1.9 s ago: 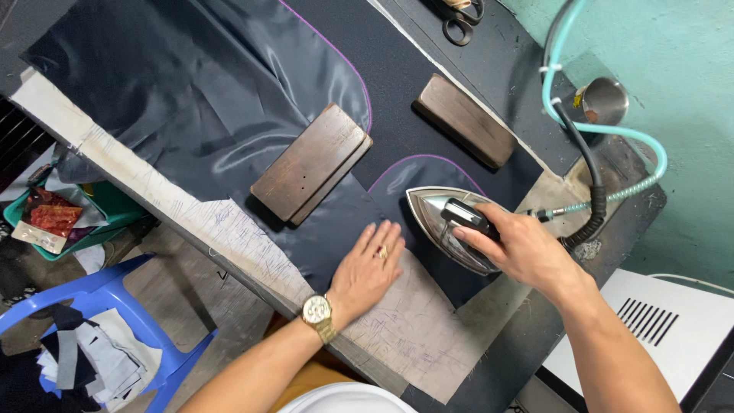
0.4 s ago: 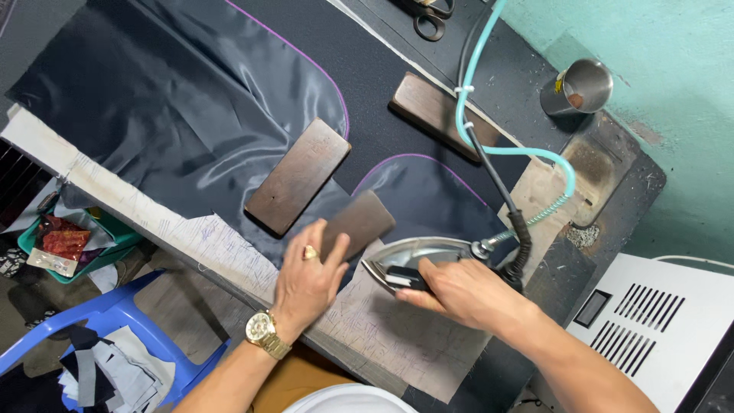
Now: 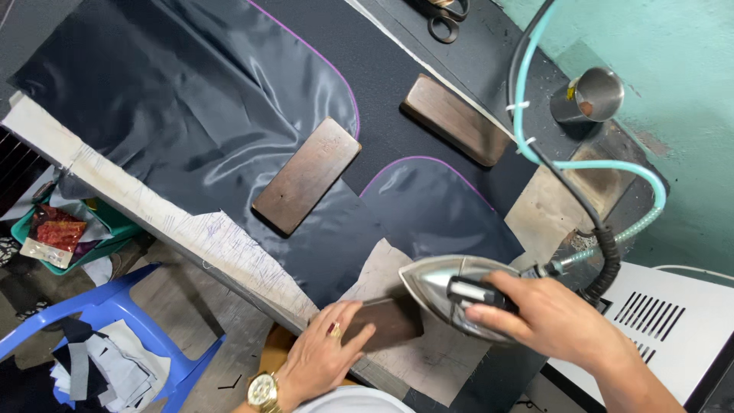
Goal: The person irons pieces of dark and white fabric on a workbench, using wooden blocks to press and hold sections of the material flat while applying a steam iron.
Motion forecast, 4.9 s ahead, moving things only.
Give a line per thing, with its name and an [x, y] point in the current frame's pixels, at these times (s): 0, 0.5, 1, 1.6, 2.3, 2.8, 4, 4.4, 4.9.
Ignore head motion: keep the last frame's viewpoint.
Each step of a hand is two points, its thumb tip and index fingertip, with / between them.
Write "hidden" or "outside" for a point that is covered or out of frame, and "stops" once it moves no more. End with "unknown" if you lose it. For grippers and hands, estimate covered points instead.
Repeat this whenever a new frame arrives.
steam iron: [473, 298] [374, 220] [353, 222] [380, 253] [489, 344] [505, 289] [542, 404] [550, 349] [570, 299]
wooden block: [378, 324] [288, 307] [254, 308] [321, 235] [362, 285] [344, 235] [440, 307] [442, 198] [440, 331]
left hand: [361, 346]/[369, 325] [284, 332]/[274, 316] [257, 327]/[241, 313] [315, 265]/[306, 241] [352, 312]/[353, 287] [349, 268]/[344, 244] [426, 319]/[438, 305] [434, 229]/[447, 205] [423, 343]/[432, 329]
right hand: [468, 313]/[482, 295] [353, 263]/[388, 237] [328, 274]/[364, 244] [351, 311]/[387, 277] [481, 365]/[503, 368] [494, 305]/[502, 288] outside/[541, 402] [559, 359]/[557, 350] [597, 281]/[587, 296]

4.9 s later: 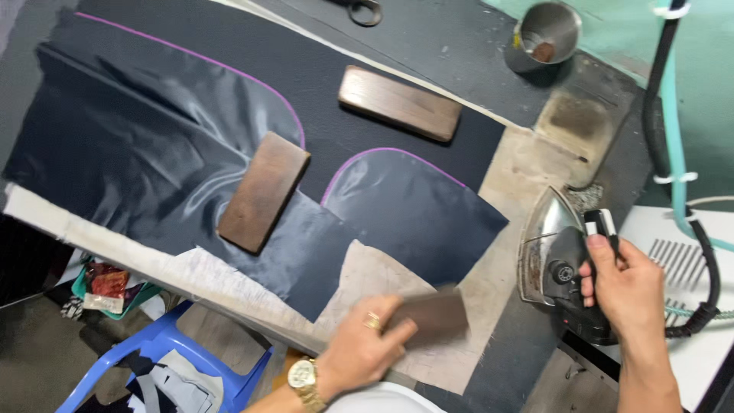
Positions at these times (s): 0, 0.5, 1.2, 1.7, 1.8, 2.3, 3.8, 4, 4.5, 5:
steam iron: [564, 262] [571, 258] [560, 265] [359, 230] [354, 230] [358, 242] [398, 316] [426, 346] [434, 351] [435, 343]
wooden block: [427, 319] [371, 281] [289, 293] [234, 303] [233, 304] [237, 295] [345, 252] [356, 301] [341, 197] [331, 198]
left hand: [399, 337]/[407, 321] [359, 311]/[358, 290] [293, 325]/[279, 307] [248, 323]/[226, 314] [248, 323]/[224, 315] [250, 312]/[228, 301] [336, 283]/[339, 256] [343, 330]/[346, 308] [345, 237]/[334, 209] [335, 240]/[321, 204]
right hand: [590, 237]/[583, 256] [593, 226]/[586, 250] [559, 251]/[567, 277] [315, 287]/[345, 251] [309, 285]/[340, 248] [308, 296]/[343, 257] [340, 368]/[380, 341] [383, 396]/[418, 376] [401, 402]/[446, 398] [397, 363]/[421, 348]

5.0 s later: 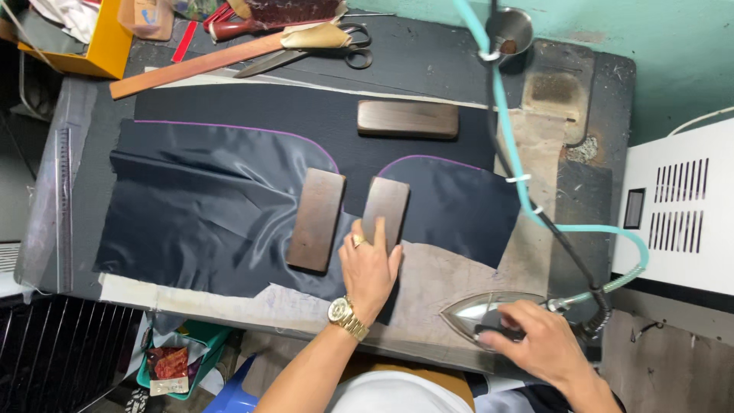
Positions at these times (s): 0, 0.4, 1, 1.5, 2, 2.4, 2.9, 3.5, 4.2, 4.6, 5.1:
steam iron: [505, 321] [517, 331] stops
wooden block: [385, 212] [376, 226] [377, 219] [383, 207] [388, 194] [377, 188] [372, 198] stops
wooden block: [315, 219] [318, 209] [293, 107] [279, 99] stops
left hand: [399, 246]/[380, 219] [342, 237]/[317, 207] [268, 129]/[297, 102] [271, 185]/[282, 170] [327, 206]/[342, 186] [334, 268]/[347, 247] [237, 179]/[245, 168] [149, 181]/[144, 158] [159, 184]/[162, 165] [167, 203]/[164, 174] [171, 197]/[164, 166]
right hand: [484, 336]/[499, 319] [417, 302]/[422, 293] [340, 259]/[348, 251] [361, 230]/[384, 219] [367, 212]/[390, 203] [355, 202]/[374, 195] [270, 198]/[273, 192] [214, 198]/[219, 186] [207, 191]/[208, 179] [202, 206]/[207, 193] [225, 240]/[236, 228]

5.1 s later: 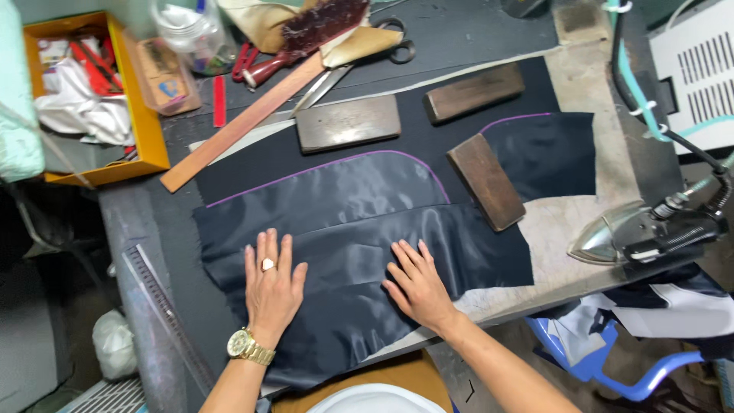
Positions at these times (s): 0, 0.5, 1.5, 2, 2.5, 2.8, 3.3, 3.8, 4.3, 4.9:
steam iron: [637, 235] [637, 235] [637, 235] [637, 235] [623, 240] [622, 240] [508, 221] [414, 192] [371, 217] [310, 235]
left hand: [304, 264]/[287, 237] [359, 241]/[344, 211] [380, 237]/[364, 208] [390, 222]/[379, 194] [377, 244]/[351, 215] [367, 253]/[334, 224] [365, 258]/[329, 229] [362, 256]/[326, 227] [294, 260]/[259, 244] [262, 294]/[223, 277]
right hand: [383, 279]/[388, 263] [404, 264]/[407, 252] [495, 242]/[496, 231] [590, 231]/[592, 219] [666, 263]/[652, 232] [655, 254]/[646, 237] [526, 197]/[537, 207] [399, 175]/[423, 179] [351, 210]/[379, 205] [286, 230]/[326, 228]

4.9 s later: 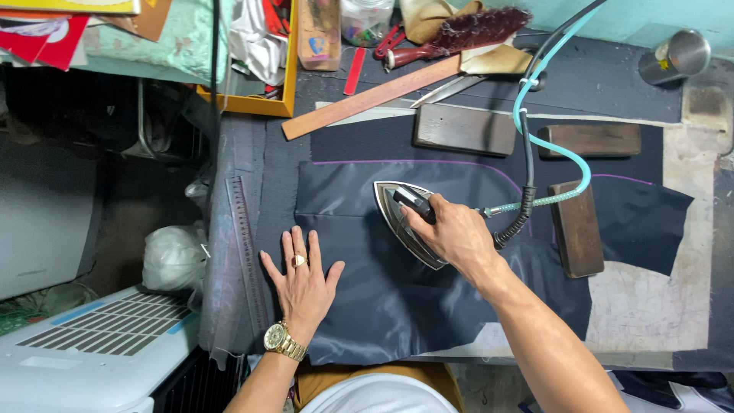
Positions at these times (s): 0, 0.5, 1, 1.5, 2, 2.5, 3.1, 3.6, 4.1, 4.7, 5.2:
steam iron: [417, 223] [308, 221] [348, 311] outside outside outside outside outside outside outside outside
wooden block: [576, 228] [576, 228] [576, 228] [576, 228] [576, 228] [623, 215] [709, 190] stops
wooden block: [464, 130] [464, 130] [464, 130] [473, 133] [464, 100] [365, 119] [237, 218] stops
wooden block: [589, 140] [589, 140] [589, 140] [589, 140] [589, 140] [589, 140] [581, 142] [621, 86] stops
red clothes brush: [462, 36] [462, 36] [462, 36] [462, 36] [462, 36] [462, 36] [462, 36] [472, 30] [577, 205] outside [606, 240]
left hand: [341, 261]/[313, 233] [286, 286]/[272, 262] [244, 286]/[229, 267] [483, 179]/[499, 151] [516, 121]/[525, 85] [421, 142]/[412, 105] [385, 113]/[394, 99] [439, 62]/[433, 67] [584, 261]/[570, 263] outside [610, 300]/[609, 309]
right hand: [403, 211]/[432, 221] [284, 219]/[321, 214] [335, 318]/[368, 310] outside outside [624, 236]/[636, 228] [599, 156]/[605, 124] [689, 190]/[699, 181] outside outside outside

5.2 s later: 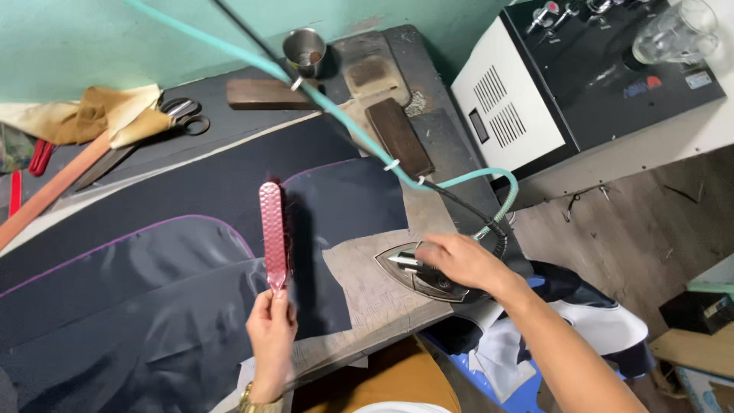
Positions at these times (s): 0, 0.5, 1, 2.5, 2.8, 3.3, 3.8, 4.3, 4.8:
wooden block: [399, 138] [419, 133] [429, 126] stops
wooden block: outside outside outside outside outside [110, 265] [114, 229] stops
wooden block: [273, 94] [273, 94] [273, 94] [273, 94] [265, 97] [255, 184] [249, 177] [258, 160] [263, 149]
red clothes brush: [274, 237] [248, 245] [10, 204] [22, 213] stops
dark fabric panel with satin lining and purple piping: [206, 270] [206, 270] [226, 276] [271, 250] stops
left hand: [285, 293]/[290, 301] [250, 304]/[253, 296] outside outside outside [96, 280]/[71, 260] [130, 242]/[123, 221] [265, 184]/[278, 149] [354, 159]/[358, 150]
right hand: [415, 252]/[423, 241] [409, 146]/[417, 135] [343, 145]/[357, 122] [329, 195]/[339, 176] [269, 121]/[266, 97] [248, 199]/[248, 176] [308, 192]/[318, 171] [304, 253]/[312, 236] [324, 264]/[326, 252]

